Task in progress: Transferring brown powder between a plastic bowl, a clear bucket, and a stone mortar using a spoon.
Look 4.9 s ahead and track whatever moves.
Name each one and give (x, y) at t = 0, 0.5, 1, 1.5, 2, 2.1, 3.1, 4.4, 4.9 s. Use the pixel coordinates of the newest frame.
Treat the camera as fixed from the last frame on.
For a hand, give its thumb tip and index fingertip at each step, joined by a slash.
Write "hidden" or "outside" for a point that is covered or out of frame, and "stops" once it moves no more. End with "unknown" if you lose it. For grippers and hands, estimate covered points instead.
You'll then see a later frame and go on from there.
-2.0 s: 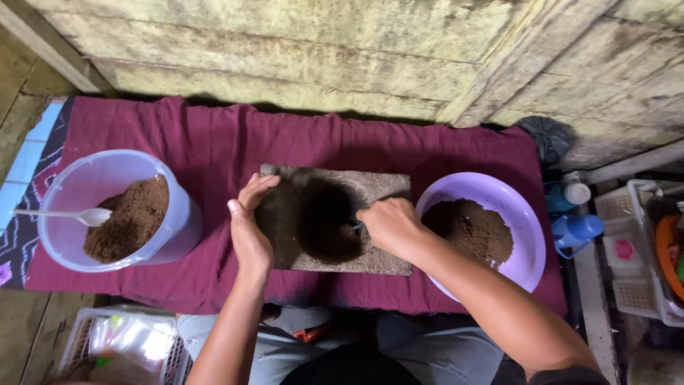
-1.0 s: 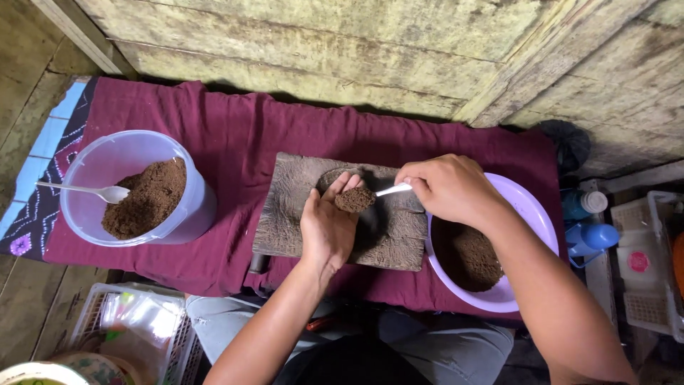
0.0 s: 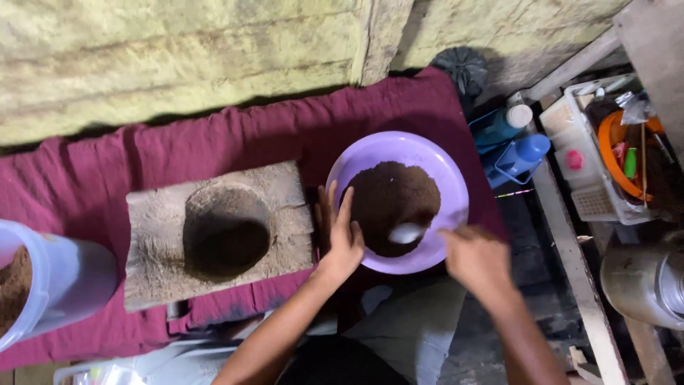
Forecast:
metal spoon: (425, 232) (401, 187) (429, 178) (432, 187) (361, 186) (333, 188) (222, 232) (226, 212) (262, 198)
left hand: (355, 226)/(349, 188) (340, 231)/(353, 196) (341, 231)/(349, 194) (344, 212)/(345, 182) (223, 197)/(251, 156) (194, 207)/(222, 164) (137, 241)/(145, 221) (141, 246)/(150, 212) (208, 210)/(244, 179)
right hand: (450, 244)/(441, 235) (416, 210)/(407, 192) (441, 198)/(436, 187) (452, 205)/(446, 198) (394, 199)/(383, 188) (366, 195)/(356, 186) (227, 222)/(231, 228) (241, 193)/(244, 199) (282, 176)/(279, 180)

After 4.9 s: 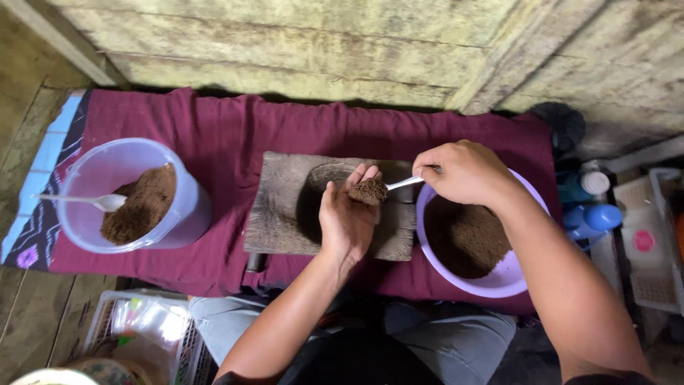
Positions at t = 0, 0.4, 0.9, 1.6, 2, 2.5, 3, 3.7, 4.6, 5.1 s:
metal spoon: (394, 185) (537, 205) (510, 245) (475, 232) (506, 230) (522, 221) (407, 178) (348, 193) (351, 231) (356, 189)
left hand: (331, 184)/(364, 166) (453, 177)/(483, 165) (453, 228)/(466, 196) (430, 225)/(441, 191) (432, 225)/(440, 189) (455, 202)/(449, 164) (303, 181)/(296, 146) (276, 194)/(269, 159) (277, 194)/(280, 164) (282, 189)/(301, 167)
right hand: (424, 171)/(413, 174) (591, 205)/(567, 211) (526, 267)/(518, 254) (499, 255)/(487, 240) (525, 255)/(517, 240) (551, 240)/(541, 227) (445, 186)/(430, 174) (356, 190)/(352, 192) (378, 223)/(369, 228) (397, 178)/(380, 180)

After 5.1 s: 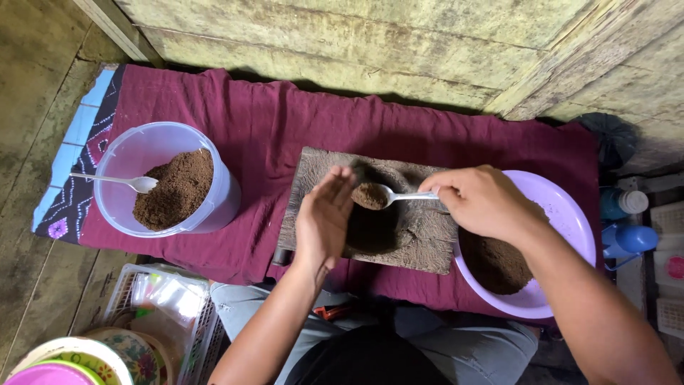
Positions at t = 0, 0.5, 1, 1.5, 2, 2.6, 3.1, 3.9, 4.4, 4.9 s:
metal spoon: (399, 197) (502, 200) (551, 250) (533, 257) (550, 229) (530, 261) (580, 249) (371, 226) (376, 205) (380, 213)
left hand: (319, 189)/(338, 165) (427, 170)/(463, 161) (502, 245)/(500, 202) (479, 237)/(494, 206) (468, 237)/(487, 208) (468, 237)/(481, 203) (505, 220)/(507, 188) (302, 186)/(299, 152) (310, 187)/(317, 161) (310, 187)/(321, 167)
right hand: (446, 190)/(425, 189) (560, 203)/(532, 201) (588, 290)/(579, 273) (548, 285)/(547, 269) (561, 256)/(552, 241) (552, 288)/(538, 271) (609, 289)/(597, 264) (379, 220)/(378, 226) (393, 198)/(384, 203) (399, 205)/(386, 209)

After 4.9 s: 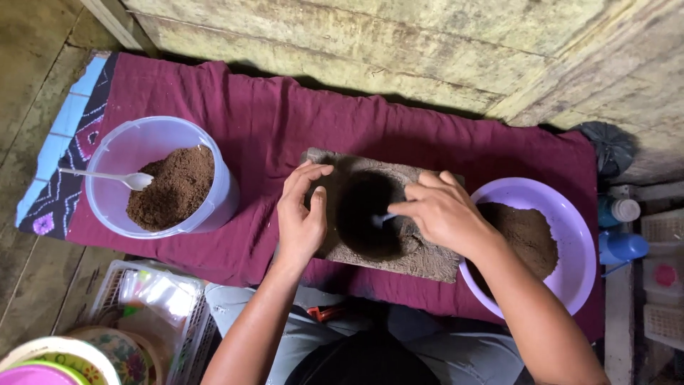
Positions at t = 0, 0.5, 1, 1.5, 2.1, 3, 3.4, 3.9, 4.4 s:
metal spoon: (387, 217) (385, 202) (389, 191) (395, 232) (388, 240) (542, 236) (558, 255) (529, 241) (501, 234)
left hand: (318, 190)/(331, 170) (319, 188)/(333, 172) (321, 187)/(334, 173) (321, 188)/(335, 173) (321, 190)/(332, 171) (469, 186)/(506, 180) (532, 223)/(515, 193) (494, 247)/(516, 228) (456, 246)/(473, 214)
right hand: (407, 210)/(392, 213) (403, 196)/(390, 198) (411, 196)/(398, 186) (425, 233)/(408, 233) (422, 236)/(403, 239) (605, 256)/(569, 243) (575, 275)/(570, 267) (534, 272)/(536, 253) (521, 260)/(505, 239)

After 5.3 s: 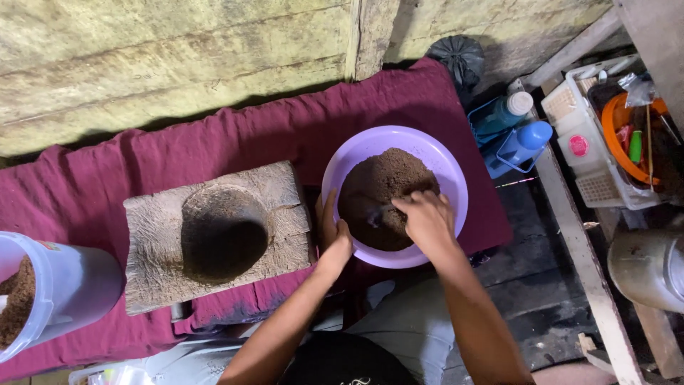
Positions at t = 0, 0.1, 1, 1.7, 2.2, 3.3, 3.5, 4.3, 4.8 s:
metal spoon: (385, 209) (388, 189) (382, 212) (390, 203) (390, 153) (354, 189) (364, 199) hidden hidden
left hand: (339, 225)/(337, 189) (339, 226)/(337, 189) (339, 224)/(336, 187) (343, 220)/(338, 188) (355, 222)/(336, 177) (348, 159)/(347, 168) (350, 181)/(346, 193) (352, 172)/(350, 178) (363, 204)/(360, 212)
right hand: (410, 218)/(396, 207) (423, 205)/(405, 185) (411, 219)/(391, 211) (407, 214)/(403, 213) (391, 138)/(383, 104) (453, 190)/(460, 176) (458, 193)/(463, 179) (459, 193)/(463, 178) (453, 183)/(467, 159)

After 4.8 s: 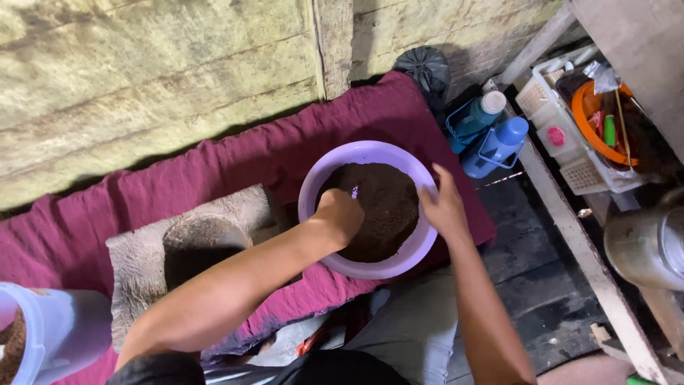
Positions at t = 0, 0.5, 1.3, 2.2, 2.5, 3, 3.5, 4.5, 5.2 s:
purple plastic bowl: (369, 210) (368, 208) (367, 209) (364, 203) (365, 201) (372, 202) (371, 200) (376, 203) (381, 202)
left hand: (341, 218)/(339, 226) (356, 179)/(355, 188) (341, 174)/(340, 180) (357, 204)/(355, 214) (354, 185)/(350, 199) (332, 170)/(334, 174) (359, 169)/(360, 175) (373, 211)/(369, 223) (363, 156)/(363, 158)
right hand: (422, 187)/(434, 163) (426, 208)/(432, 196) (430, 206)/(428, 199) (429, 201)/(429, 194) (420, 171)/(422, 165) (429, 185)/(436, 174) (427, 171)/(429, 161) (438, 186)/(443, 185) (438, 185)/(444, 184)

